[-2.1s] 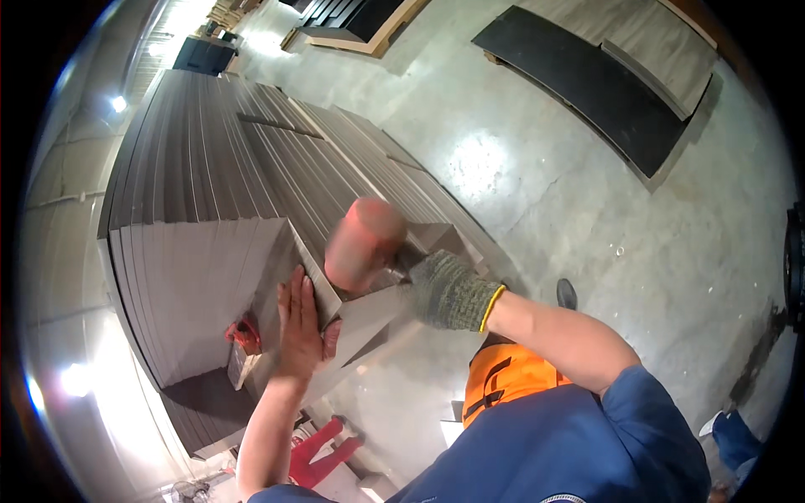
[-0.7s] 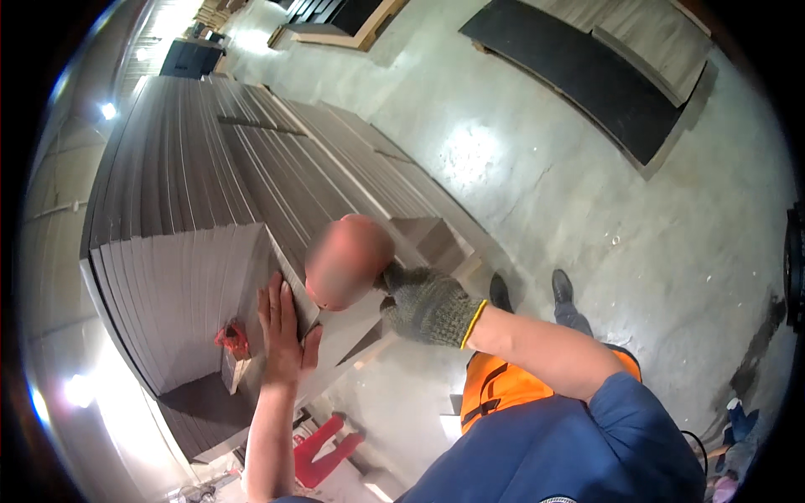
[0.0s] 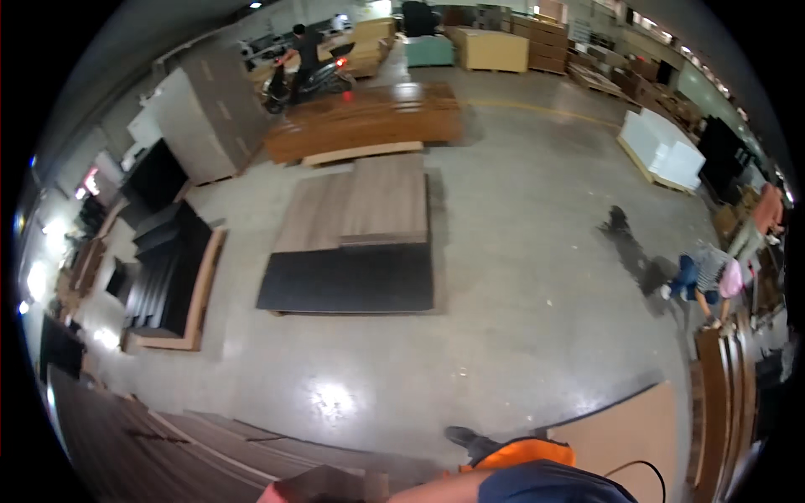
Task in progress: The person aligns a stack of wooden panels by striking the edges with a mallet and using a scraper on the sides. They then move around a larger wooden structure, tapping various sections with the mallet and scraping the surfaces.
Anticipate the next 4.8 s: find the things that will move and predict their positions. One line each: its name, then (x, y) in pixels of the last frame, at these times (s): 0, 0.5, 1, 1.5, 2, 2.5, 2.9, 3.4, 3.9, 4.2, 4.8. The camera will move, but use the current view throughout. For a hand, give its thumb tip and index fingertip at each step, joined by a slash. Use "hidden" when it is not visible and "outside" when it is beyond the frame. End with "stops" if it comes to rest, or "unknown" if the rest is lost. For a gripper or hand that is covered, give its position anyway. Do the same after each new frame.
red rubber mallet: (277, 494) outside outside outside outside outside (248, 472) outside (261, 468) (286, 455) (285, 489)
right hand: outside outside outside outside outside outside outside/(275, 500) outside (296, 494)/(293, 492) (310, 479)/(310, 477) (318, 494)/(318, 494)

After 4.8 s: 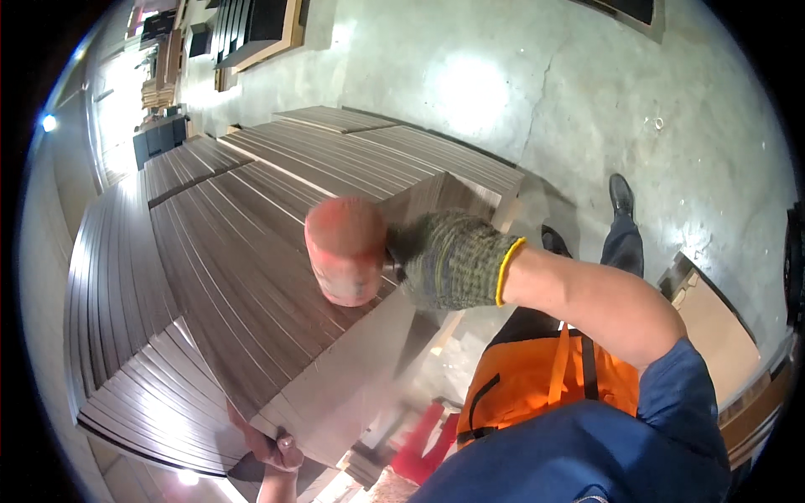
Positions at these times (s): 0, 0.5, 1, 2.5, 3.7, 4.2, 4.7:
red rubber mallet: (347, 250) (355, 184) (401, 239) (432, 221) (418, 220) (402, 165) (378, 243)
left hand: (280, 441)/(250, 400) (280, 448)/(245, 412) (279, 452)/(255, 420) (223, 447)/(226, 433) (294, 458)/(256, 424) stops
right hand: (408, 267)/(411, 265) (401, 260)/(392, 248) (452, 256)/(454, 251) (466, 241)/(461, 231) (463, 248)/(465, 243) (444, 241)/(443, 237) (426, 269)/(421, 257)

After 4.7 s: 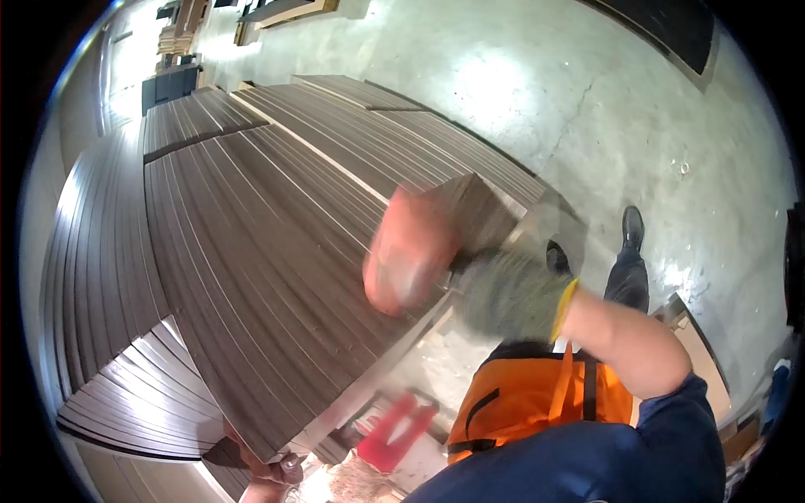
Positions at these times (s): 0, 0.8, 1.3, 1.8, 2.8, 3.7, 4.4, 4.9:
red rubber mallet: (413, 251) (369, 299) (375, 221) (325, 324) (305, 342) (413, 220) (246, 308) (273, 367)
left hand: (286, 462)/(245, 422) (297, 457)/(251, 424) (293, 452)/(253, 420) (298, 450)/(252, 411) (302, 441)/(250, 402) (315, 417)/(257, 388) (320, 403)/(274, 393) (337, 475)/(335, 475)
right hand: (461, 290)/(457, 275) (437, 336)/(438, 327) (419, 339)/(415, 325) (400, 376)/(396, 357) (381, 385)/(380, 375) (414, 408)/(420, 403) (223, 396)/(202, 372) (247, 387)/(249, 369)

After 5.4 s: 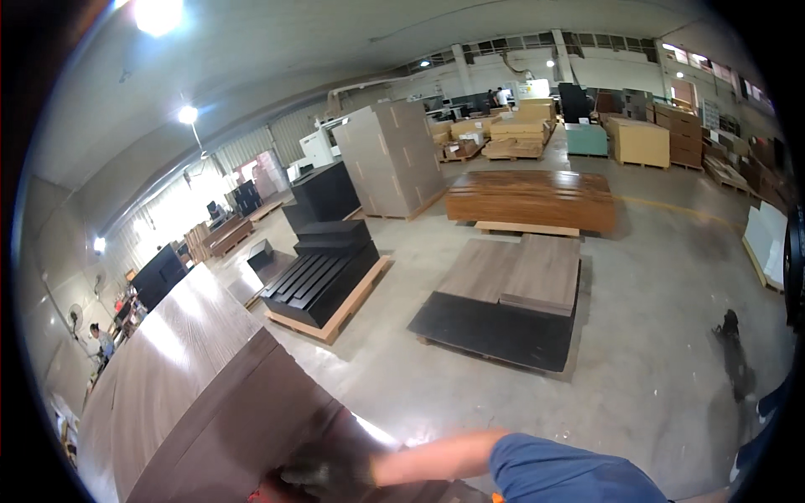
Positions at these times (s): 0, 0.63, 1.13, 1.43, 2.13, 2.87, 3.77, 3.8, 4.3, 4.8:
red rubber mallet: (274, 492) (329, 425) stops
flat metal scraper blade: hidden hidden hidden hidden (540, 471) (520, 476) (447, 468) (447, 469) (431, 472) (432, 471)
left hand: outside outside outside (437, 490)/(432, 478) (400, 450)/(397, 448) (407, 450)/(400, 448) (402, 447)/(393, 451) (404, 446)/(393, 451) (406, 444)/(387, 456) (359, 425)/(359, 435)
right hand: (314, 495)/(293, 480) outside outside outside/(485, 493) (544, 484)/(542, 480) (524, 489)/(523, 482) (456, 475)/(453, 476) (452, 475)/(449, 478) (434, 480)/(431, 482) (433, 479)/(431, 481)

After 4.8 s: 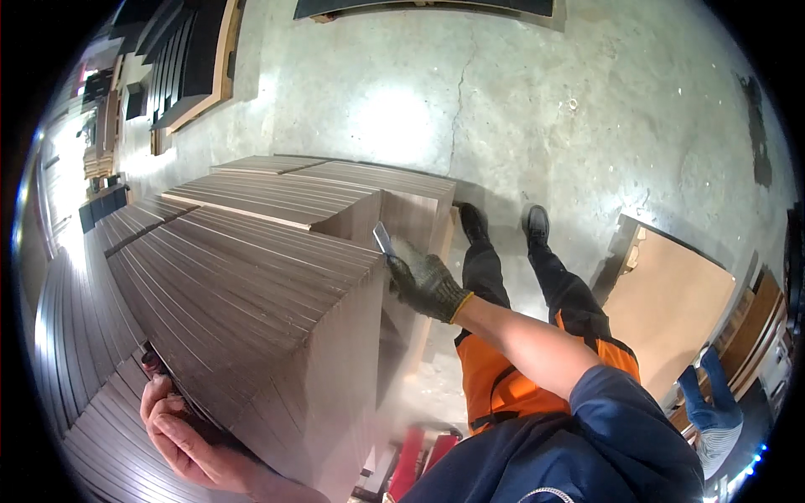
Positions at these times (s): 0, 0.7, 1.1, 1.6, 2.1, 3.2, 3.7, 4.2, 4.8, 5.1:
flat metal scraper blade: (384, 240) (376, 243) (384, 239) (374, 256) hidden hidden (357, 248) (213, 399) (289, 332) (341, 288)
left hand: (156, 422)/(179, 404) (148, 414)/(168, 398) (150, 412)/(171, 395) (153, 412)/(175, 398) (156, 408)/(176, 400) (147, 416)/(169, 409) (158, 424)/(177, 411) (152, 411)/(179, 416) (149, 394)/(183, 394) (154, 399)/(188, 404)
right hand: (390, 262)/(390, 255) (376, 285)/(375, 279) (384, 271)/(381, 267) (350, 312)/(342, 302) (321, 417)/(306, 402) (328, 377)/(334, 371) (358, 318)/(353, 302) (298, 416)/(288, 399) (302, 427)/(272, 401) (359, 336)/(356, 322)

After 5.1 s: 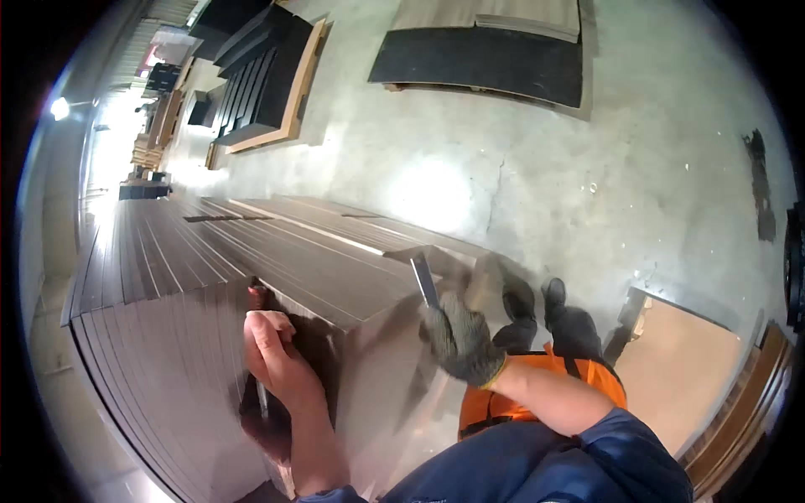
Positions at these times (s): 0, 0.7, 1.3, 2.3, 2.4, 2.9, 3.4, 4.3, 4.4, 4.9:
flat metal scraper blade: (425, 282) (433, 282) (422, 303) hidden hidden (439, 266) (441, 264) (451, 269) stops
left hand: (250, 317)/(280, 334) (257, 333)/(276, 360) (245, 337)/(268, 360) (289, 333)/(286, 341) (280, 340)/(286, 354) (285, 306)/(294, 337) (288, 302)/(295, 337) (288, 299)/(301, 335) (287, 300)/(296, 337) (292, 307)/(301, 346)
right hand: (431, 319)/(430, 309) (447, 301)/(442, 289) (423, 335)/(414, 320) (448, 314)/(448, 299) (446, 315)/(445, 297) (453, 287)/(444, 263) (449, 282)/(445, 270) (446, 287)/(446, 278) (454, 285)/(454, 280) (464, 284)/(465, 277)

